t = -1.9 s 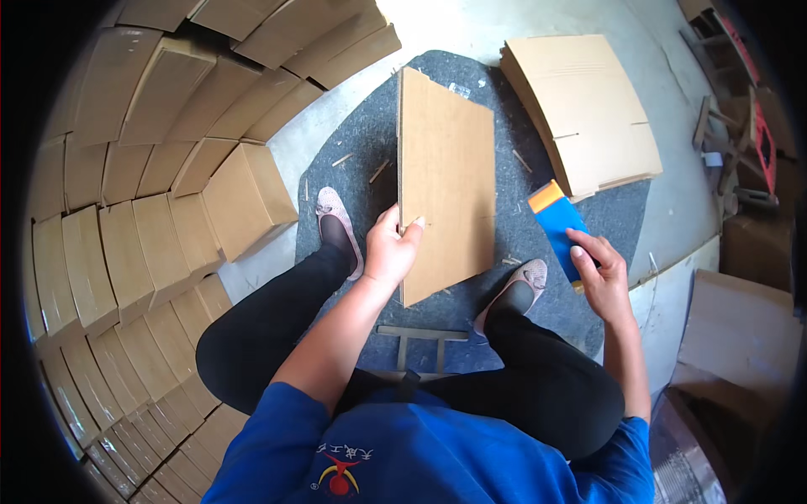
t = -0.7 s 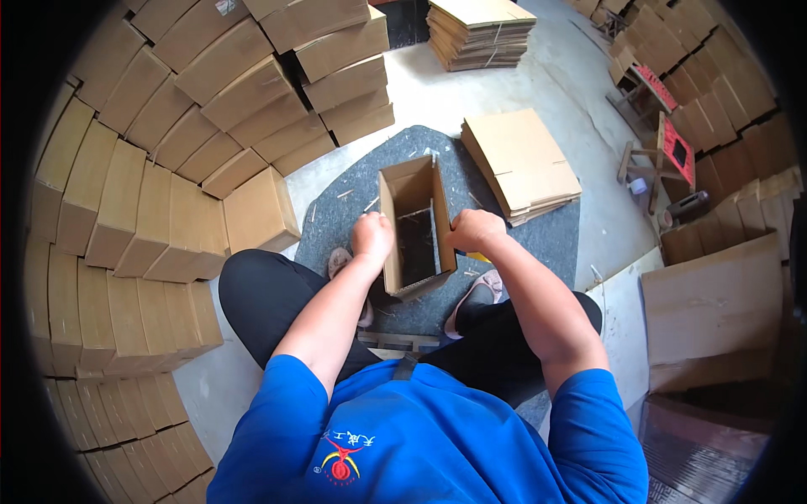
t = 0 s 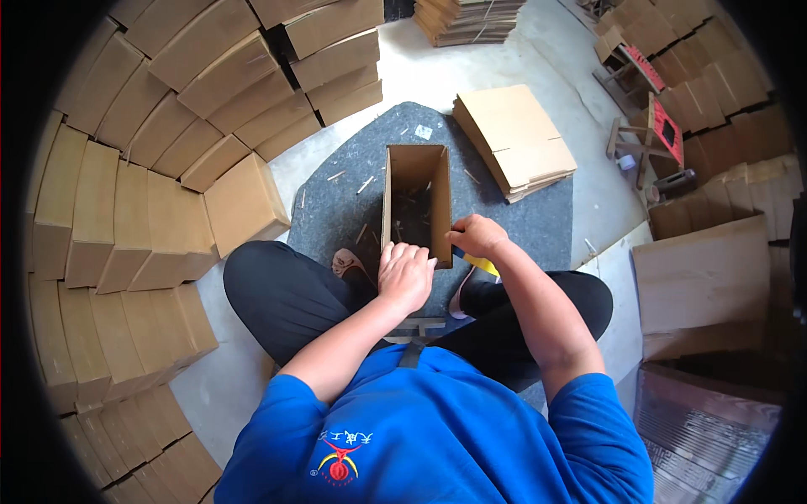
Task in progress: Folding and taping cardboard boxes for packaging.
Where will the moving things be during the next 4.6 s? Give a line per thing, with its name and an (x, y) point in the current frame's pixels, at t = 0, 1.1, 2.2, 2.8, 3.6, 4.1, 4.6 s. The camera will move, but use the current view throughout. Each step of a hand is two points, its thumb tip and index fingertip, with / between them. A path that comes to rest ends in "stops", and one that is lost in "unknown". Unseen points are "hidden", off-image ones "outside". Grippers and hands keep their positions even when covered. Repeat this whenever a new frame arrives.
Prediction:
brown cardboard box: (417, 205) (416, 218) (411, 209) (412, 216) (412, 223) stops
blue and orange tape dispenser: (474, 256) (465, 245) (474, 238) (465, 177) (456, 203) stops
left hand: (434, 261)/(426, 255) (412, 197)/(422, 178) (419, 196)/(392, 175) (414, 208)/(408, 185) (430, 274)/(404, 221) (424, 289)/(411, 227) unknown
right hand: (448, 236)/(453, 235) (448, 241)/(453, 240) (431, 234)/(427, 211) (426, 173)/(428, 147) (430, 195)/(436, 168) stops

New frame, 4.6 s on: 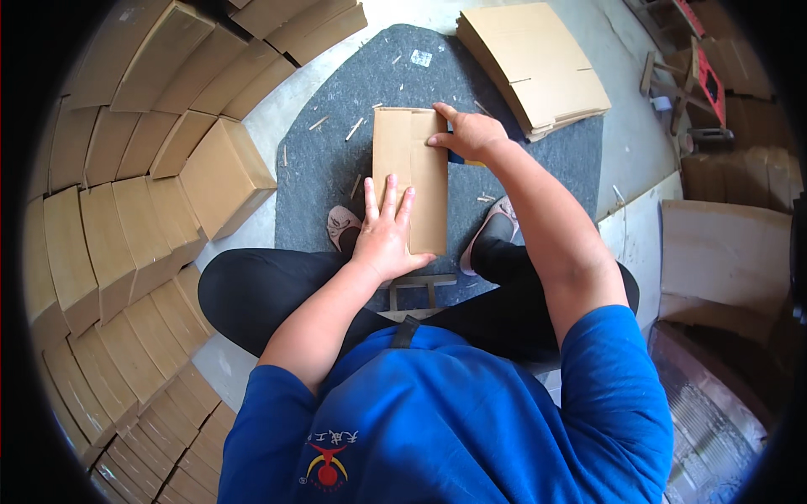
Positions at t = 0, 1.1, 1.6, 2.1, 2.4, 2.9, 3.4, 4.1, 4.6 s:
brown cardboard box: (410, 181) (422, 168) (420, 156) (394, 153) (394, 153) (394, 153) (411, 160) stops
blue and orange tape dispenser: (464, 151) (663, 254) (602, 233) (545, 185) (507, 172) (477, 140) (480, 142) (481, 143) (507, 150)
right hand: (430, 143)/(439, 108) (673, 263)/(683, 254) (611, 237)/(620, 225) (579, 196)/(583, 185) (539, 183)/(549, 168) (487, 136)/(500, 126) (491, 136)/(500, 130) (486, 136)/(501, 136) (509, 148)/(529, 145)

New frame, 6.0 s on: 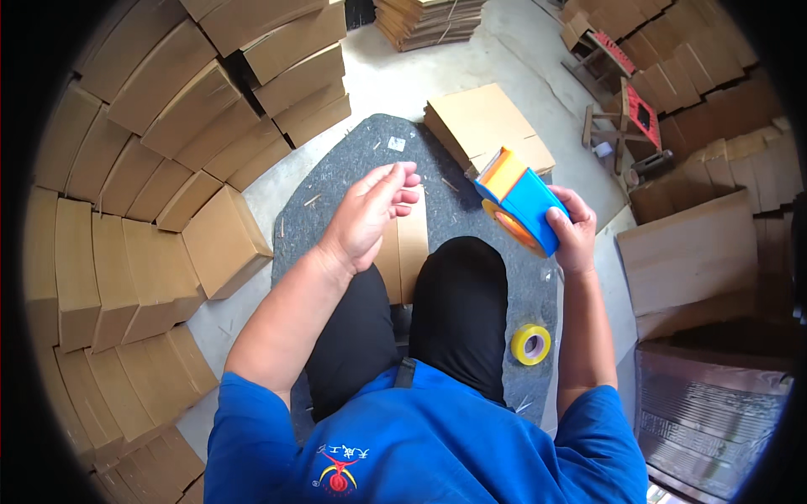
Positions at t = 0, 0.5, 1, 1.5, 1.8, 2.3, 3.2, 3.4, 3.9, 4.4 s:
brown cardboard box: (403, 246) (403, 246) (403, 246) (402, 242) (400, 244) (401, 245) (402, 246) (394, 248) (419, 232) (414, 233)
blue and orange tape dispenser: (521, 202) (466, 271) (453, 280) (454, 282) (451, 283) (484, 280) (449, 315) (410, 324) (490, 275) (509, 240)
left hand: (396, 166)/(417, 169) (407, 242)/(419, 236) (361, 263)/(359, 271) (371, 280)/(362, 295) (400, 296)/(397, 259) unknown
right hand: (546, 207)/(543, 189) (486, 279)/(485, 250) (461, 280)/(460, 265) (462, 281)/(460, 269) (460, 282)/(458, 270) (491, 279)/(490, 266) (427, 328)/(425, 318) (401, 336)/(406, 320) (473, 272)/(477, 263) (498, 243)/(509, 236)

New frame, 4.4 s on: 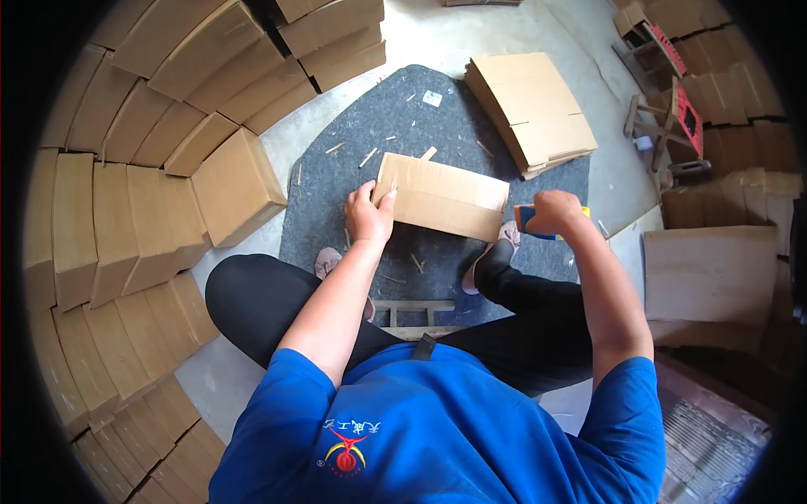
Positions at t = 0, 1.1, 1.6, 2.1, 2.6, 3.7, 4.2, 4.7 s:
brown cardboard box: (441, 197) (423, 192) (423, 192) (423, 192) (438, 194) (449, 196) (466, 193) (469, 192)
blue and orange tape dispenser: (542, 220) (485, 212) (448, 190) (452, 192) (457, 193) (532, 223) (534, 222) (523, 223)
left hand: (391, 195)/(373, 182) (380, 168)/(381, 171) (373, 163)/(369, 169) (345, 191)/(337, 195) (390, 169)/(384, 170) (342, 178)/(343, 184) (496, 236)/(492, 191) (494, 243)/(494, 195)
right hand: (530, 221)/(542, 216) (492, 210)/(500, 194) (448, 184)/(463, 176) unknown

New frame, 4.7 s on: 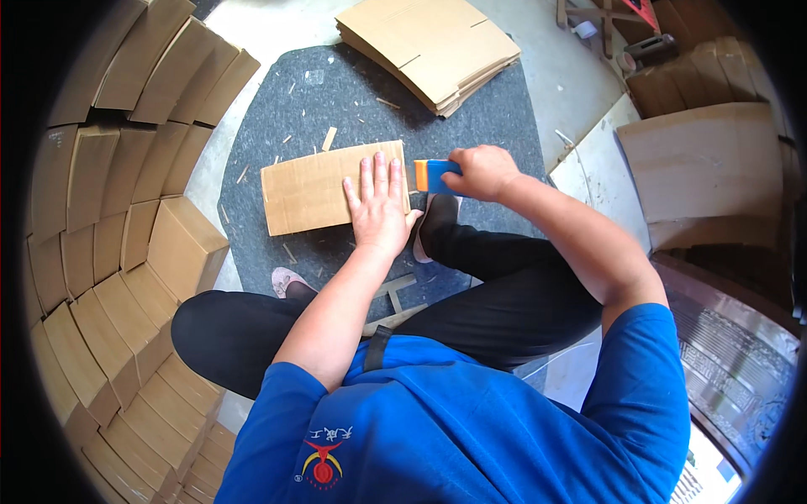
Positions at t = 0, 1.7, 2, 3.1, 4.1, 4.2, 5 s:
brown cardboard box: (334, 188) (316, 180) (176, 226) (150, 272) (160, 266) stops
blue and orange tape dispenser: (441, 176) (424, 219) (303, 236) (205, 278) (504, 157) (530, 132) (494, 144)
brown cardboard box: (429, 45) (429, 45) (429, 45) (429, 45) (429, 45) (429, 45) (411, 36)
left hand: (417, 209)/(394, 159) (231, 206)/(263, 183) (139, 215)/(130, 213) (172, 323)/(180, 327) (391, 138)/(387, 131) (416, 129)/(406, 130) (382, 78)/(381, 92)
right hand: (450, 178)/(462, 170) (402, 217)/(411, 177) (283, 236)/(288, 204) (195, 278)/(185, 248) (504, 184)/(512, 146) (526, 152)/(541, 122) (510, 157)/(518, 140)

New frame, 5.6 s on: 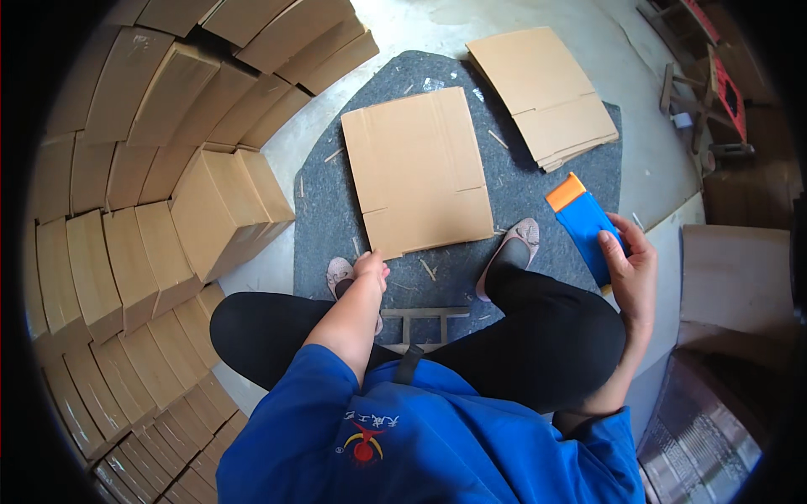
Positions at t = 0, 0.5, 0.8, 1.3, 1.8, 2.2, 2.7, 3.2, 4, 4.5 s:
blue and orange tape dispenser: (588, 229) (583, 228) (576, 225) (529, 229) (478, 241) (489, 260) (479, 285) (471, 310) (488, 287) (508, 261)
brown cardboard box: (416, 170) (423, 171) (421, 165) (406, 171) (431, 206) (435, 210) (397, 219) (395, 207) stops
left hand: (377, 248)/(375, 250) (414, 250)/(392, 240) (419, 232)/(412, 243) (401, 262)/(387, 225) (433, 244)/(423, 226) (403, 218)/(397, 230) (358, 198)/(343, 175) (414, 248)/(409, 230) (413, 196)/(416, 152) (386, 200)/(354, 170)
right hand: (601, 231)/(606, 216) (595, 227)/(600, 216) (591, 225)/(597, 213) (538, 226)/(533, 212) (413, 219)/(452, 227) (459, 242)/(475, 235) (438, 276)/(446, 278) (428, 271)/(440, 275) (429, 266)/(444, 271) (447, 258)/(459, 240)

